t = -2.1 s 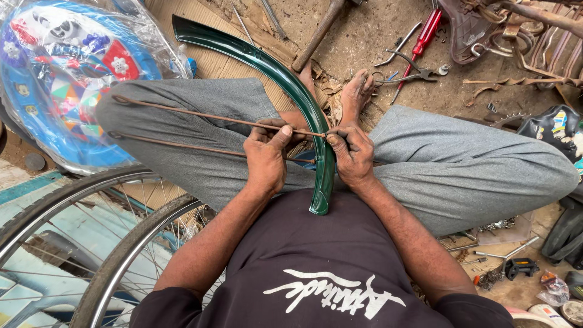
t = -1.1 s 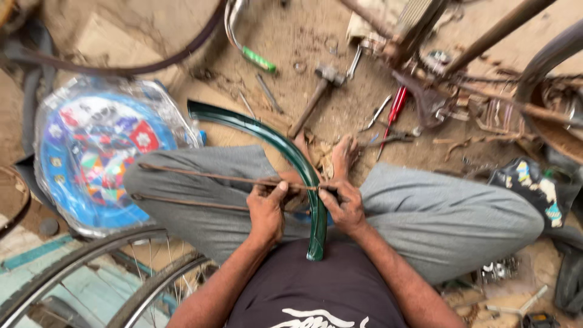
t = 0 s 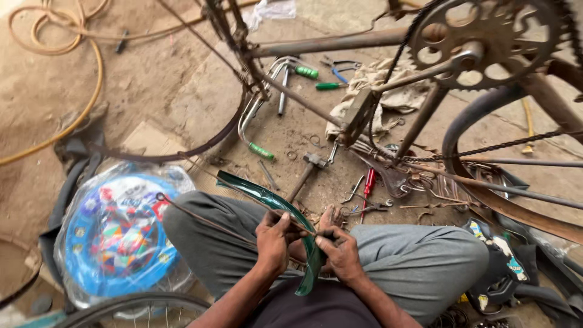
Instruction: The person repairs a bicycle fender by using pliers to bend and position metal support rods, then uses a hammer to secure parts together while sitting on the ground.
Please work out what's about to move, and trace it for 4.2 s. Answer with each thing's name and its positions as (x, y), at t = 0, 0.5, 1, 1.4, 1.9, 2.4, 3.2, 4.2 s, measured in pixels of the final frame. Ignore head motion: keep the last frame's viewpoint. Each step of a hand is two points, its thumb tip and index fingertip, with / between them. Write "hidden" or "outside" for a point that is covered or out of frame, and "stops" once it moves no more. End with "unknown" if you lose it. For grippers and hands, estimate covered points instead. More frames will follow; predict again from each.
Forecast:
dark green bicycle fender: (293, 214) (297, 210) (298, 216) (296, 212) (294, 208) (289, 204) (287, 201) (295, 198)
rusty metal fender support rods: (232, 214) (235, 205) (240, 210) (238, 214) (237, 210) (231, 213) (232, 209) (237, 201)
left hand: (286, 213)/(289, 216) (275, 206)/(278, 210) (281, 212)/(283, 213) (275, 211)/(279, 213) (276, 207)/(279, 210) (274, 208)/(277, 209) (278, 205)/(280, 206) (281, 199)/(283, 200)
right hand: (320, 238)/(317, 235) (312, 234)/(310, 227) (317, 239)/(315, 233) (314, 233)/(312, 226) (309, 233)/(307, 228) (308, 228)/(308, 223) (313, 224)/(313, 220) (314, 222)/(316, 218)

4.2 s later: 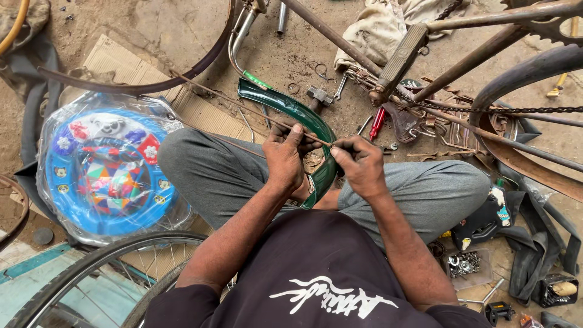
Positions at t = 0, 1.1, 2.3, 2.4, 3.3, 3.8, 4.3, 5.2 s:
rusty metal fender support rods: (248, 126) (246, 128) (246, 145) (246, 146) (257, 131) (250, 135) (247, 127) (243, 127)
left hand: (297, 125)/(300, 126) (297, 130)/(299, 129) (292, 140)/(294, 141) (292, 140)/(294, 142) (298, 130)/(299, 133) (306, 129)/(301, 131) (306, 128)/(301, 127) (303, 127)/(299, 126)
right hand: (334, 150)/(336, 146) (336, 154)/(336, 149) (330, 164)/(330, 159) (331, 162)/(331, 158) (333, 157)/(330, 154) (334, 153)/(332, 148) (331, 152)/(329, 148) (340, 153)/(340, 143)

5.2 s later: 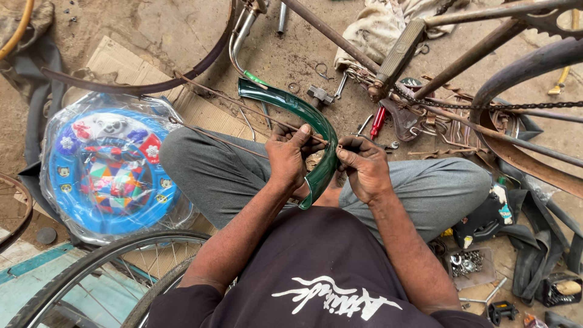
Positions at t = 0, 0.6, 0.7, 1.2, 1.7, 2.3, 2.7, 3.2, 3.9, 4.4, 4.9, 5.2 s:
dark green bicycle fender: (314, 118) (313, 131) (312, 130) (312, 141) (319, 124) (319, 124) (319, 126) (318, 127) (319, 127) (317, 129) (304, 142) (297, 143)
rusty metal fender support rods: (246, 126) (246, 147) (245, 148) (243, 153) (244, 131) (244, 134) (244, 137) (243, 131) (244, 129) (247, 134) (250, 143) (250, 140)
left hand: (306, 126)/(301, 125) (298, 151)/(297, 150) (298, 155)/(294, 154) (299, 163)/(297, 162) (305, 133)/(303, 134) (306, 134)/(304, 135) (305, 136)/(302, 136) (307, 136)/(305, 135) (308, 136)/(306, 137) (311, 144)/(309, 138) (312, 166)/(307, 167) (308, 172)/(315, 164)
right hand: (342, 152)/(342, 142) (328, 168)/(325, 161) (325, 173)/(322, 166) (323, 183)/(323, 176) (333, 153)/(335, 151) (334, 156)/(333, 151) (333, 152)/(334, 148) (334, 158)/(333, 153) (333, 162)/(333, 157) (333, 165)/(333, 159) (321, 180)/(320, 176) (321, 186)/(320, 182)

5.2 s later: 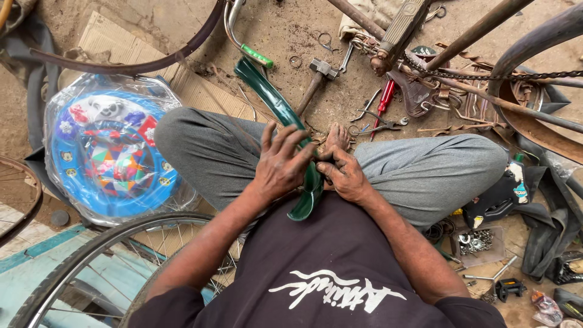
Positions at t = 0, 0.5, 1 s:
dark green bicycle fender: (291, 123) (325, 126) (310, 124)
rusty metal fender support rods: (241, 123) (256, 123) (248, 104)
left hand: (304, 155)/(310, 146) (323, 167)/(330, 155) (317, 171)/(331, 158)
right hand: (320, 167)/(319, 163) (347, 170)/(346, 165) (343, 177)/(342, 169)

